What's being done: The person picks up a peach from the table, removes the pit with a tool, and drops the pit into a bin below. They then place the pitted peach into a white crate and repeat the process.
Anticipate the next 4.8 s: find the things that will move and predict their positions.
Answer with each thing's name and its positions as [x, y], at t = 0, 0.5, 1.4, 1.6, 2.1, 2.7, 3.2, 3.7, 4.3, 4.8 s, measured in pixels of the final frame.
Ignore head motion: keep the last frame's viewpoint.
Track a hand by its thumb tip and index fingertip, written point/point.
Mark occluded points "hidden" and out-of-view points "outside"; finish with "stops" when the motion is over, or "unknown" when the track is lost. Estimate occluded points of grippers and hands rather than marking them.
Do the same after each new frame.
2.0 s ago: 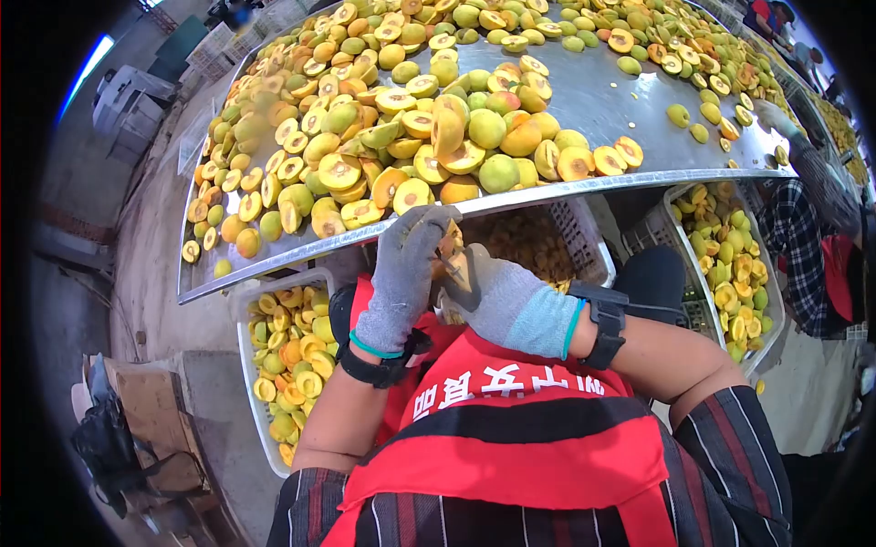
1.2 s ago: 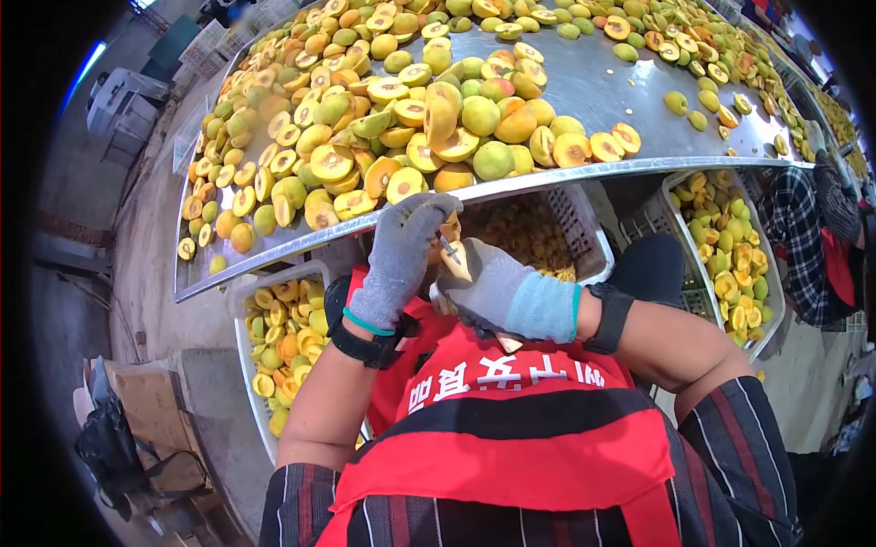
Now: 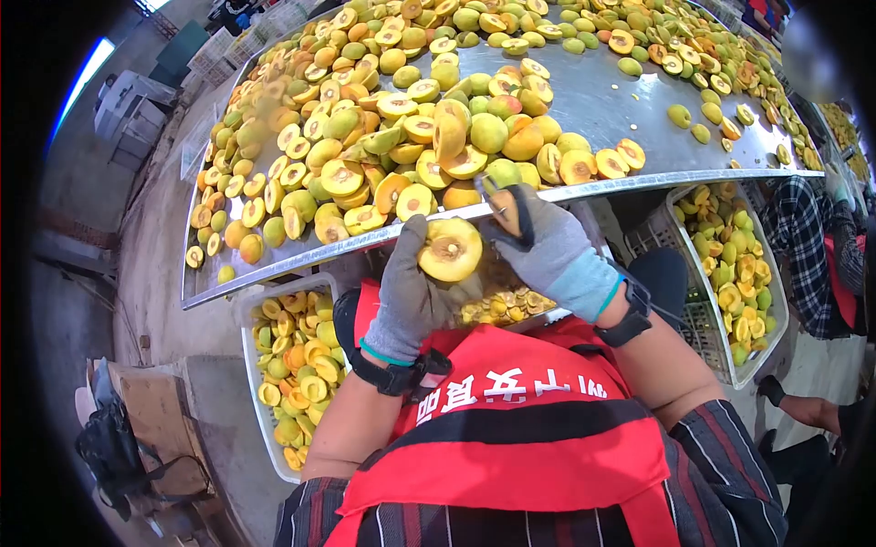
wooden-handled pitting tool: [505, 213] [481, 255] [468, 276] [464, 276] [462, 268] [471, 267] [474, 283] [469, 304] [504, 305] [531, 311]
yellow peach half: [450, 249] [432, 246] [450, 244] [445, 241] [448, 234] [455, 244] [456, 243] [452, 268] [492, 261] [515, 271]
left hand: [405, 219]/[449, 212] [395, 224]/[421, 201] [420, 224]/[445, 203] [413, 221]/[441, 194] [405, 209]/[440, 188] [443, 215]/[465, 207] [457, 222]/[467, 201] [483, 252]/[499, 248] [491, 239]/[513, 232] [509, 246]/[532, 239]
right hand: [487, 239]/[503, 211] [473, 275]/[491, 258] [449, 305]/[452, 288] [446, 314]/[443, 295] [450, 298]/[445, 276] [453, 304]/[453, 285] [450, 306]/[454, 276] [458, 330]/[459, 327] [480, 319]/[482, 326] [518, 319]/[519, 328]

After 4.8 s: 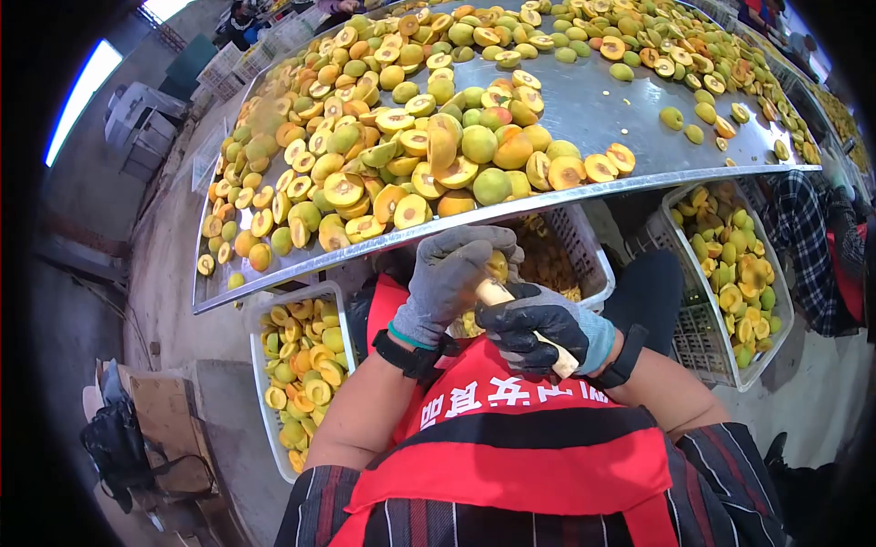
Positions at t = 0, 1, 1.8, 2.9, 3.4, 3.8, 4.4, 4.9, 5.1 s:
wooden-handled pitting tool: [506, 306] [519, 288] [478, 241] [463, 279] [493, 292] [540, 283] [539, 297] [497, 250] [476, 243]
orange peach half: [389, 202] [389, 202] [431, 226] [451, 250] [461, 228] [338, 275] hidden hidden hidden
yellow peach half: [364, 228] [364, 228] [364, 228] [364, 228] [364, 228] [364, 228] [373, 214] [402, 217] [434, 229]
left hand: [486, 246]/[509, 239] [361, 226]/[346, 211] [400, 213]/[433, 205] [442, 225]/[462, 227] [433, 207]/[465, 199] [311, 268]/[332, 257] [378, 218]/[350, 215] [401, 216]/[393, 204] [421, 220]/[430, 198]
right hand: [494, 314]/[497, 323] [518, 246]/[502, 299] [453, 251]/[458, 252] [446, 294]/[454, 309] [469, 262]/[463, 289] [529, 247]/[516, 280] [531, 257]/[517, 297] [482, 245]/[481, 267] [460, 248]/[468, 263]

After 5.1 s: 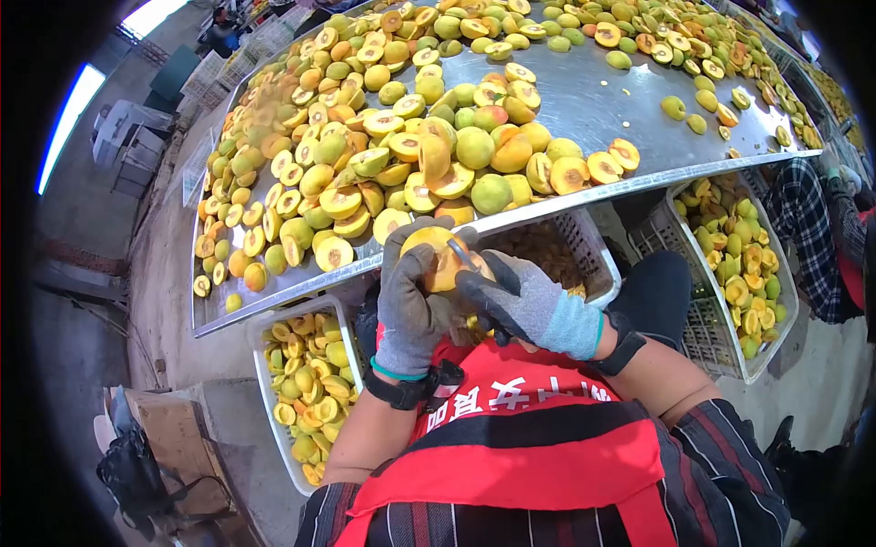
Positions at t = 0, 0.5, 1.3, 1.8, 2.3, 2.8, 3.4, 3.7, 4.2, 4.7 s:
wooden-handled pitting tool: [480, 269] [474, 277] [456, 300] [505, 318] [488, 327] [477, 329] [545, 310] [536, 311] [535, 304] [509, 287]
yellow peach half: [434, 257] [433, 263] [447, 272] [455, 261] [464, 260] [440, 248] hidden hidden hidden hidden
yellow peach half: [334, 253] [334, 253] [334, 253] [334, 253] [334, 253] [334, 253] [334, 253] [331, 252] [420, 268] [456, 271]
left hand: [419, 248]/[426, 220] [412, 259]/[419, 223] [423, 246]/[444, 232] [432, 253]/[448, 218] [434, 240]/[462, 221] [421, 232]/[450, 216] [277, 339]/[276, 335] [330, 257]/[306, 248] [424, 265]/[411, 241] [432, 262]/[456, 240]
right hand: [464, 279]/[472, 290] [457, 299]/[471, 285] [442, 321]/[454, 322] [467, 282]/[468, 329] [458, 299]/[465, 335] [458, 309]/[455, 330] [536, 275]/[525, 317] [532, 268]/[506, 294] [523, 270]/[505, 305] [492, 294]/[499, 304]

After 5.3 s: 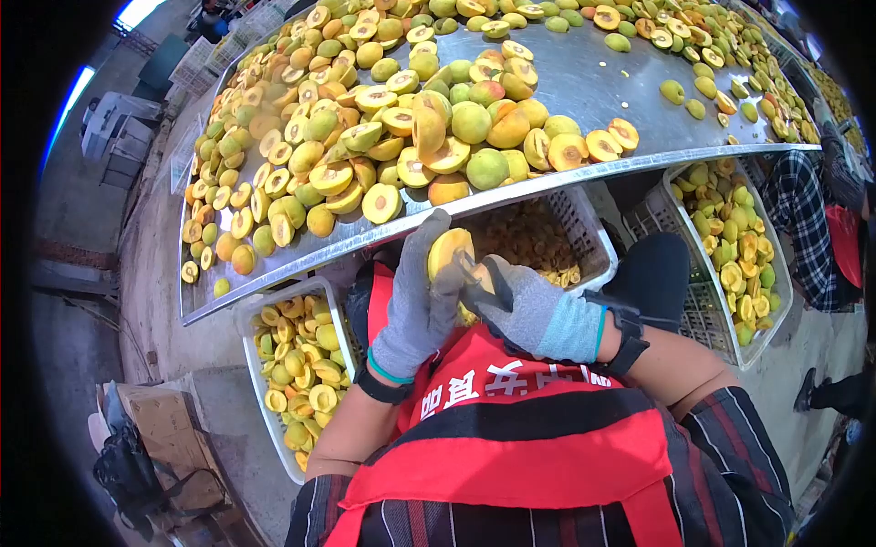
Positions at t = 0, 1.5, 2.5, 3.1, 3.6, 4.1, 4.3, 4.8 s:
wooden-handled pitting tool: [482, 278] [540, 271] [502, 257] [485, 254] [481, 258] [478, 264] [472, 260] [483, 290]
yellow-green peach half: [382, 204] [382, 204] [441, 237] [437, 236] [447, 239] [437, 243] [442, 246] [461, 260]
left hand: [457, 275]/[437, 222] [279, 298]/[273, 286] [413, 227]/[431, 195] [401, 230]/[427, 202] [440, 242]/[437, 204] [431, 244]/[423, 201] [437, 258]/[420, 202] [459, 247]/[467, 229]
right hand: [463, 293]/[475, 287] [541, 226]/[517, 258] [473, 234]/[465, 233] [468, 271]/[486, 265] [460, 267]/[457, 269] [457, 276]/[445, 266] [453, 269]/[438, 269] [468, 330]/[463, 307]

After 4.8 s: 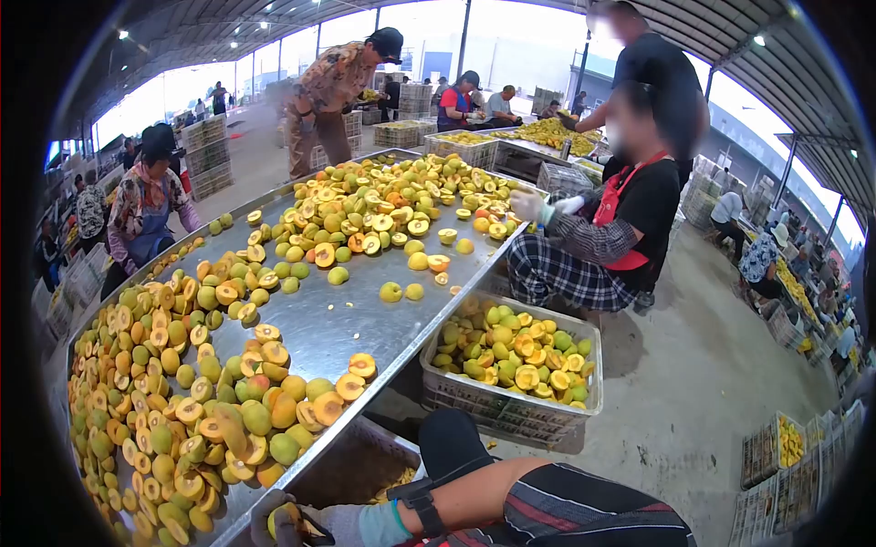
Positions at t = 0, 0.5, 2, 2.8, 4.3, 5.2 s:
wooden-handled pitting tool: [313, 531] [300, 534] [360, 545] [334, 531] [358, 515] [302, 523]
yellow-green peach half: [283, 521] [288, 519] [305, 507] [283, 506] hidden hidden
orange-yellow peach half: [201, 520] [201, 520] [201, 520] [201, 520] hidden [276, 533]
left hand: [278, 515]/[279, 502] [282, 516]/[283, 498] [271, 507]/[291, 487] [258, 497]/[285, 480] [216, 522]/[193, 513] [236, 527]/[272, 509]
right hand: outside/[310, 545] outside [308, 532]/outside [308, 521]/[314, 537] [333, 506]/[332, 513] [295, 538]/[309, 531]

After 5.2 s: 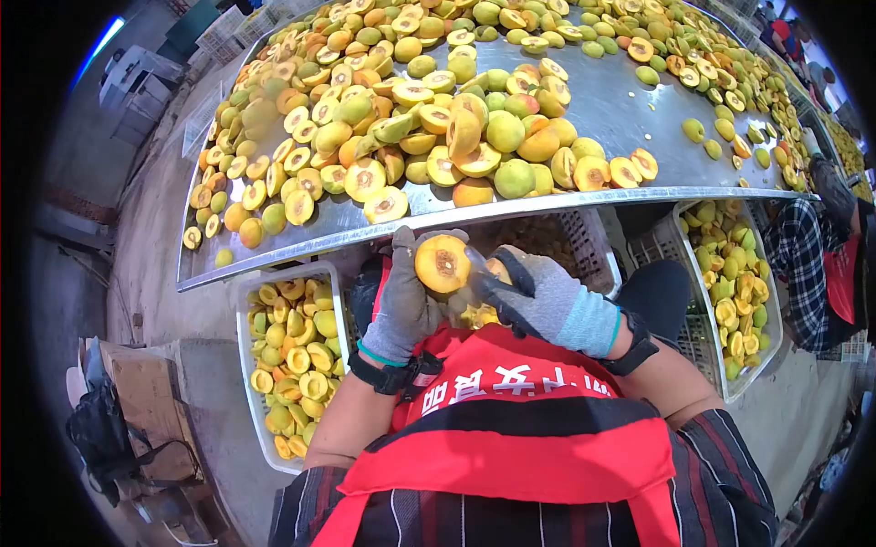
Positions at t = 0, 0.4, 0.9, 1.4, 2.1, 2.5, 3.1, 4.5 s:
wooden-handled pitting tool: [498, 272] [488, 273] [475, 294] [487, 292] [488, 314] [516, 281] [452, 272] [520, 323]
orange-yellow peach half: [442, 263] [456, 267] [464, 275] [428, 270] [410, 278] [390, 264] [323, 284] [489, 234]
left hand: [393, 231]/[460, 233] [422, 245]/[462, 235] [460, 282]/[462, 246] [475, 253]/[480, 240] [440, 249]/[452, 225] [381, 237]/[425, 217] [351, 254]/[381, 232] [431, 227]/[463, 199]
right hand: [478, 286]/[493, 285] [474, 290]/[490, 278] [473, 306]/[481, 292] [470, 308]/[469, 293] [476, 278]/[470, 318] [513, 234]/[494, 263] [444, 280]/[455, 265] [496, 297]/[495, 321]

